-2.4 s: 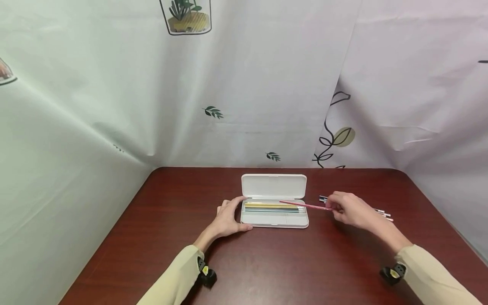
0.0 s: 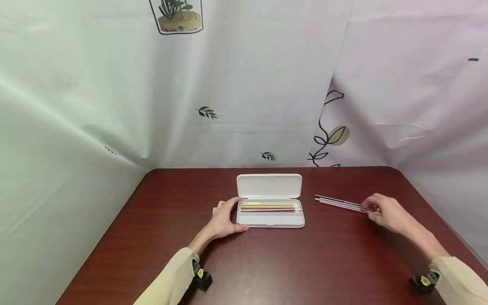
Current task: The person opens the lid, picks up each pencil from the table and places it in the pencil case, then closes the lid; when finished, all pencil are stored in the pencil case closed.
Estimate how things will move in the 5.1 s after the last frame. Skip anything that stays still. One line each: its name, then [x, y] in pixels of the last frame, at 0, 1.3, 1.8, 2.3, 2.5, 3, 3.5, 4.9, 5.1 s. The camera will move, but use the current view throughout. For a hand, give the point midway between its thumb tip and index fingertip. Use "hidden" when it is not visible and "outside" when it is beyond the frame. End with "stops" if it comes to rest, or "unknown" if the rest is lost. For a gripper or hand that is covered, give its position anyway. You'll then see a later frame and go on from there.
red pencil: [350, 207] [350, 209] [337, 207] [304, 207] [292, 206] [271, 206] stops
right hand: [366, 213] [371, 220] [357, 215] [325, 213] [311, 211] [292, 210] [284, 207] [367, 213] [367, 214]

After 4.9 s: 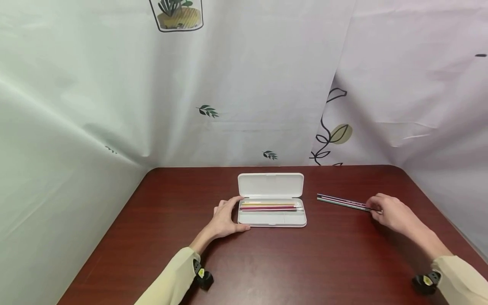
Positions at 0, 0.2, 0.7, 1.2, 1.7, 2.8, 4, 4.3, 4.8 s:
gray-green pencil: [349, 205] [350, 205] [348, 206] [346, 207] [328, 207] [272, 206] stops
right hand: [369, 213] [370, 214] [368, 214] [368, 216] [351, 213] [297, 209] [286, 209] [290, 208] [354, 208]

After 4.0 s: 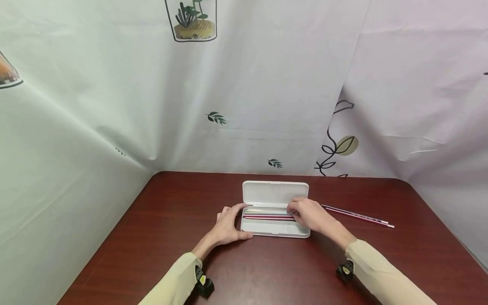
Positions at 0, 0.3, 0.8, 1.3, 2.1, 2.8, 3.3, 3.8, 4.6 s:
red pencil: [361, 218] [361, 218] [361, 218] [358, 214] [341, 211] [298, 209] [278, 210] [274, 210] [274, 211]
right hand: [290, 217] [293, 216] [359, 219] [380, 227] [367, 225] [322, 217] [304, 215] [296, 214] [293, 214]

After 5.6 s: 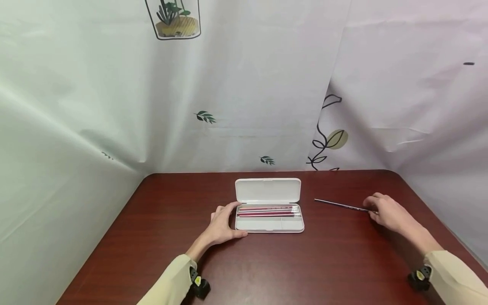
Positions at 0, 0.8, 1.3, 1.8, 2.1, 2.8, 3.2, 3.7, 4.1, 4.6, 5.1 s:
dark blue pencil: [345, 206] [340, 202] [313, 204] [283, 209] [269, 211] [267, 212] stops
right hand: [367, 212] [362, 211] [337, 213] [305, 214] [294, 215] [287, 218] [287, 218] [289, 210] [299, 182] [290, 183] [292, 190]

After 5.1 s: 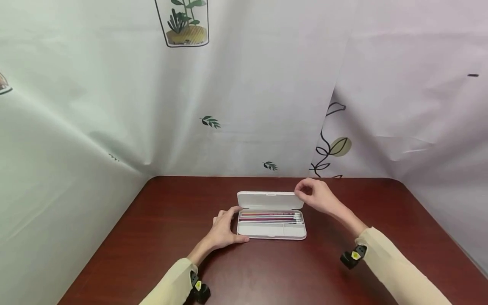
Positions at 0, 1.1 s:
left hand: [243, 226] [237, 211]
right hand: [295, 196] [296, 216]

